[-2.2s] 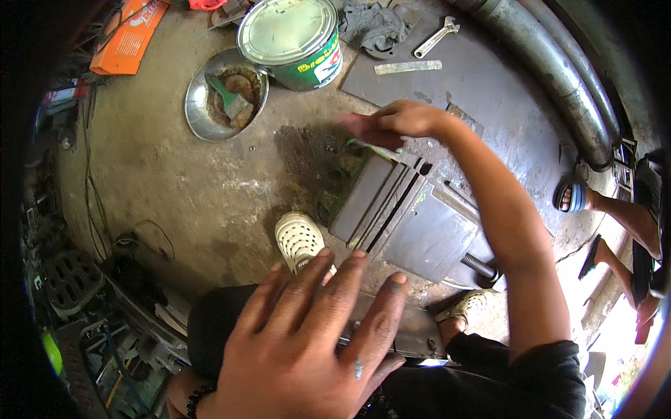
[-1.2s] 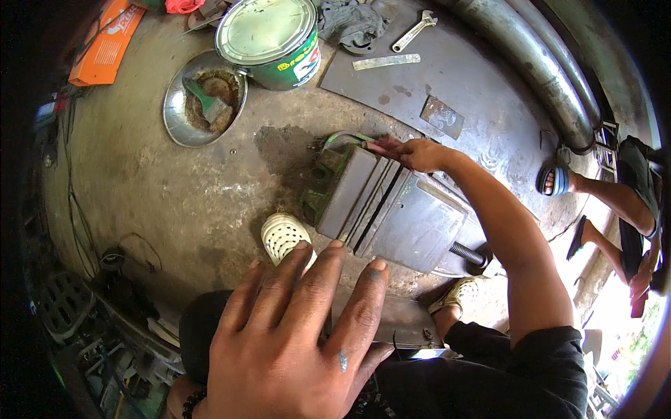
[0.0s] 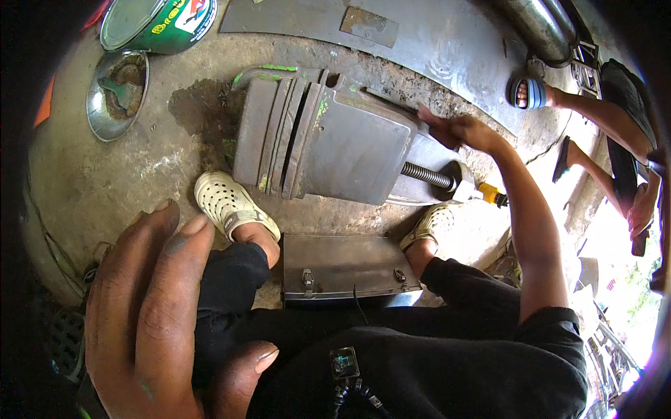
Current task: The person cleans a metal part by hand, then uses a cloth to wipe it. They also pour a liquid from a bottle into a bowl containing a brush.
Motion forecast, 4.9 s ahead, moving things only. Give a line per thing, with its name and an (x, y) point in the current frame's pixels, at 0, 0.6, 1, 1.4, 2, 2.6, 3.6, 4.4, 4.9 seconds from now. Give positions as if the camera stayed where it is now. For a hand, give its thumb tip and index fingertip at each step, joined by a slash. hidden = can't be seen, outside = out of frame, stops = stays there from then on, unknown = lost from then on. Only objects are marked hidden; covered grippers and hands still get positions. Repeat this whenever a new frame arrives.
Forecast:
dirty pink rag: (440, 128) (448, 142) (454, 136) (464, 140) (465, 161) (477, 144) (469, 150) (419, 193) (419, 185)
left hand: (227, 306)/(199, 212) (281, 346)/(198, 231) (265, 358)/(182, 257) (264, 378)/(190, 285) (248, 366)/(203, 278) (235, 363)/(183, 279) (260, 372)/(226, 288) outside/(344, 395) outside/(277, 400)
right hand: (449, 131)/(444, 131) (460, 143)/(456, 146) (466, 141)/(459, 142) (472, 142)/(466, 144) (469, 162)/(467, 161) (486, 150)/(481, 135) (476, 163)/(468, 154) (417, 201)/(427, 198) (421, 187)/(425, 191)

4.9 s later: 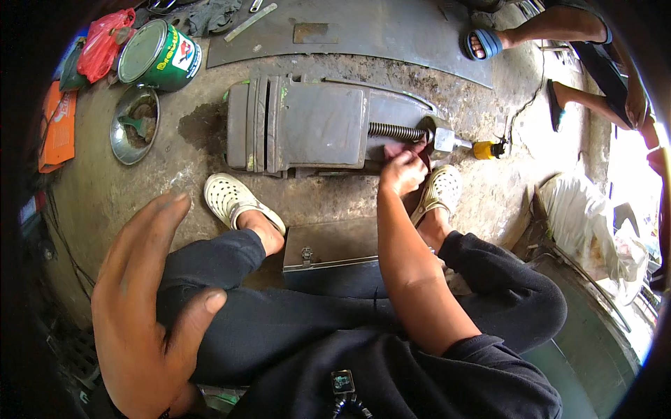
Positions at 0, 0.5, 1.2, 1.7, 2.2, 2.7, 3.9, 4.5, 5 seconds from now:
dirty pink rag: (406, 153) (394, 150) (402, 154) (375, 149) (380, 150) (379, 184) (411, 167) (402, 163) (375, 112)
left hand: (204, 300)/(173, 198) (243, 294)/(192, 196) (243, 303)/(196, 200) (245, 307)/(194, 202) (256, 302)/(207, 201) (264, 315)/(214, 211) (286, 320)/(238, 218) (283, 335)/(235, 235) (282, 330)/(247, 229)
right hand: (407, 154)/(414, 159) (384, 157)/(395, 143) (382, 148)/(400, 141) (374, 166)/(374, 145) (369, 158)/(366, 138) (392, 185)/(375, 174) (417, 164)/(420, 155) (402, 166)/(394, 157) (382, 115)/(369, 105)

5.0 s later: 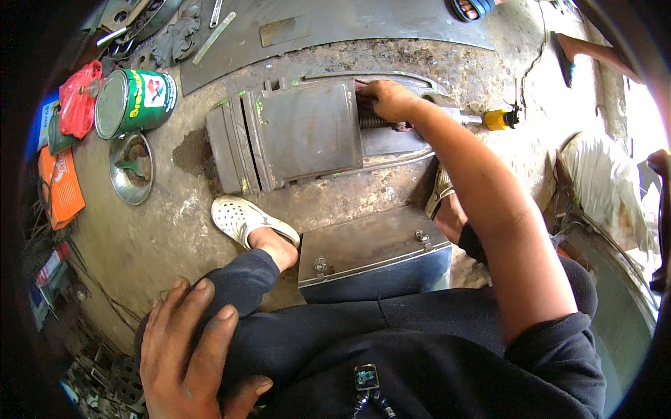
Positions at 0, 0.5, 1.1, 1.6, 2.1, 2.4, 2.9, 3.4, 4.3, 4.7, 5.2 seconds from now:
dirty pink rag: (367, 101) (376, 97) (376, 100) (373, 101) (415, 154) (395, 142) (386, 138) (386, 165) (395, 187) (383, 193) (396, 163)
left hand: (273, 383)/(220, 305) (272, 382)/(222, 307) (260, 382)/(228, 317) (269, 387)/(237, 323) (287, 417)/(239, 349) (273, 382)/(231, 312) (282, 388)/(235, 318) (288, 395)/(248, 325) (288, 402)/(243, 333) (289, 402)/(242, 332) (278, 402)/(234, 337)
right hand: (375, 103)/(359, 94) (389, 100)/(369, 99) (388, 102)/(383, 93) (378, 99)/(371, 92) (436, 145)/(440, 140) (411, 144)/(419, 139) (382, 147)/(402, 123) (407, 180)/(396, 174) (404, 188)/(386, 170) (400, 193)/(384, 180) (400, 159)/(415, 153)

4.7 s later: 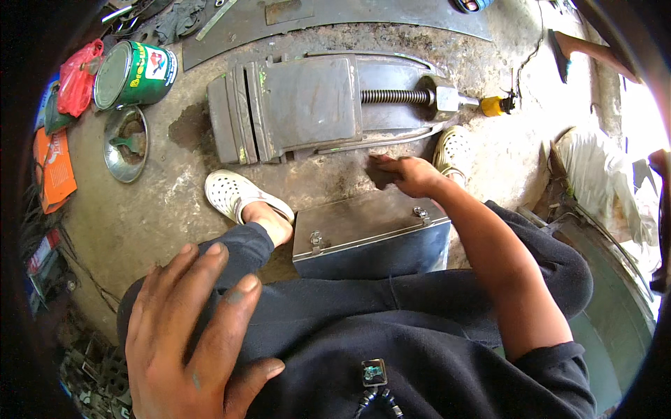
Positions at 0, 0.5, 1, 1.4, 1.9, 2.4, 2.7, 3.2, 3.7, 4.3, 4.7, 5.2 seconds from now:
dirty pink rag: (381, 171) (392, 144) (416, 142) (332, 163) (421, 147) (330, 164) (316, 167) (322, 171) (310, 162) (379, 152) (371, 157) (359, 157)
left hand: (288, 370)/(236, 277) (274, 372)/(225, 288) (263, 391)/(219, 324) (259, 395)/(235, 341) (229, 389)/(218, 353) (226, 392)/(220, 359) unknown
right hand: (398, 171)/(381, 158) (397, 140)/(411, 135) (410, 142)/(416, 131) (330, 159)/(337, 150) (414, 136)/(423, 133) (334, 159)/(333, 146) (318, 175)/(321, 162) (317, 171)/(319, 157) (316, 166)/(318, 150) (379, 144)/(396, 136) (374, 147)/(383, 136) (368, 143)/(374, 135)

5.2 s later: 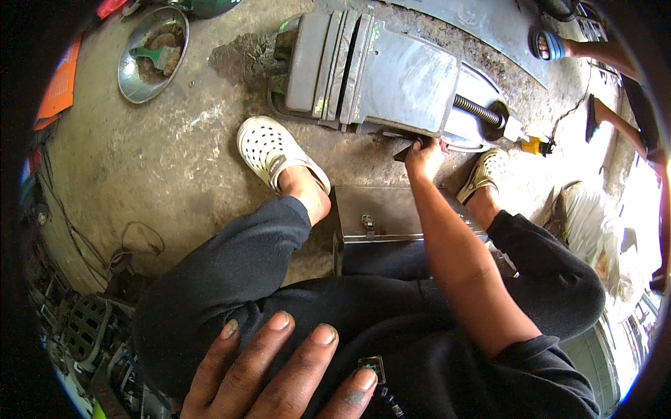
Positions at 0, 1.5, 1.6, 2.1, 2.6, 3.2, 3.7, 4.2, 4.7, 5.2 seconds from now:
dirty pink rag: (409, 150) (382, 146) (364, 143) (354, 165) (417, 137) (398, 73) (370, 9) hidden hidden hidden
left hand: (335, 411)/(343, 367) outside/(337, 385) outside/(334, 379) (328, 385)/(312, 328) (129, 416)/(51, 322) (53, 135)/(64, 105) unknown
right hand: (423, 139)/(430, 133) (373, 138)/(379, 135) (367, 143)/(370, 134) (362, 169)/(354, 163) (414, 133)/(409, 113) (397, 68)/(398, 40) outside unknown

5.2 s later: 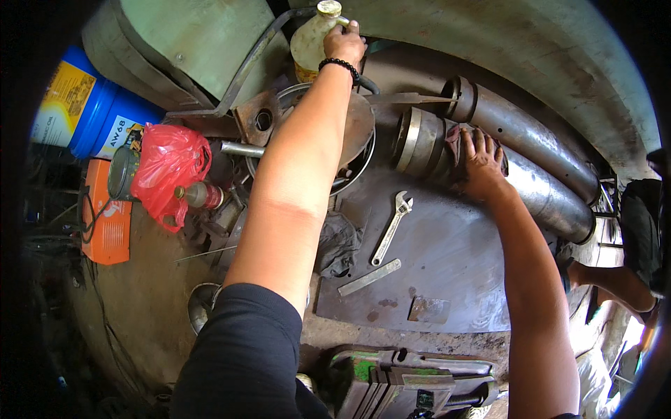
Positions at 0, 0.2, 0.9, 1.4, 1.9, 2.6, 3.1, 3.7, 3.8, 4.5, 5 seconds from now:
dirty pink rag: (459, 150) (459, 152) (459, 156) (448, 188) (431, 233) stops
plastic jug with yellow label: (318, 45) (302, 33) (166, 224) outside (157, 392) (174, 318) (183, 302) (172, 320) (167, 328) (243, 414) (306, 380)
small yellowish bottle cap: (329, 8) hidden hidden hidden (111, 406) (166, 376) (175, 356) hidden hidden hidden hidden
metal bowl with green brush: (206, 309) (206, 309) (206, 309) (206, 309) (206, 309) (206, 309) (206, 309) (206, 309) (206, 309) (247, 335) (277, 349)
left hand: (355, 22)/(356, 27) outside/(356, 1) unknown
right hand: (461, 186)/(466, 127) (462, 187)/(467, 127) (464, 171)/(468, 125) (280, 417)/(257, 403) (156, 406)/(147, 393) (163, 323)/(152, 323) (178, 302)/(163, 307) (157, 327)/(148, 326) (148, 336)/(139, 334) (230, 413)/(209, 409) (313, 373)/(286, 368)

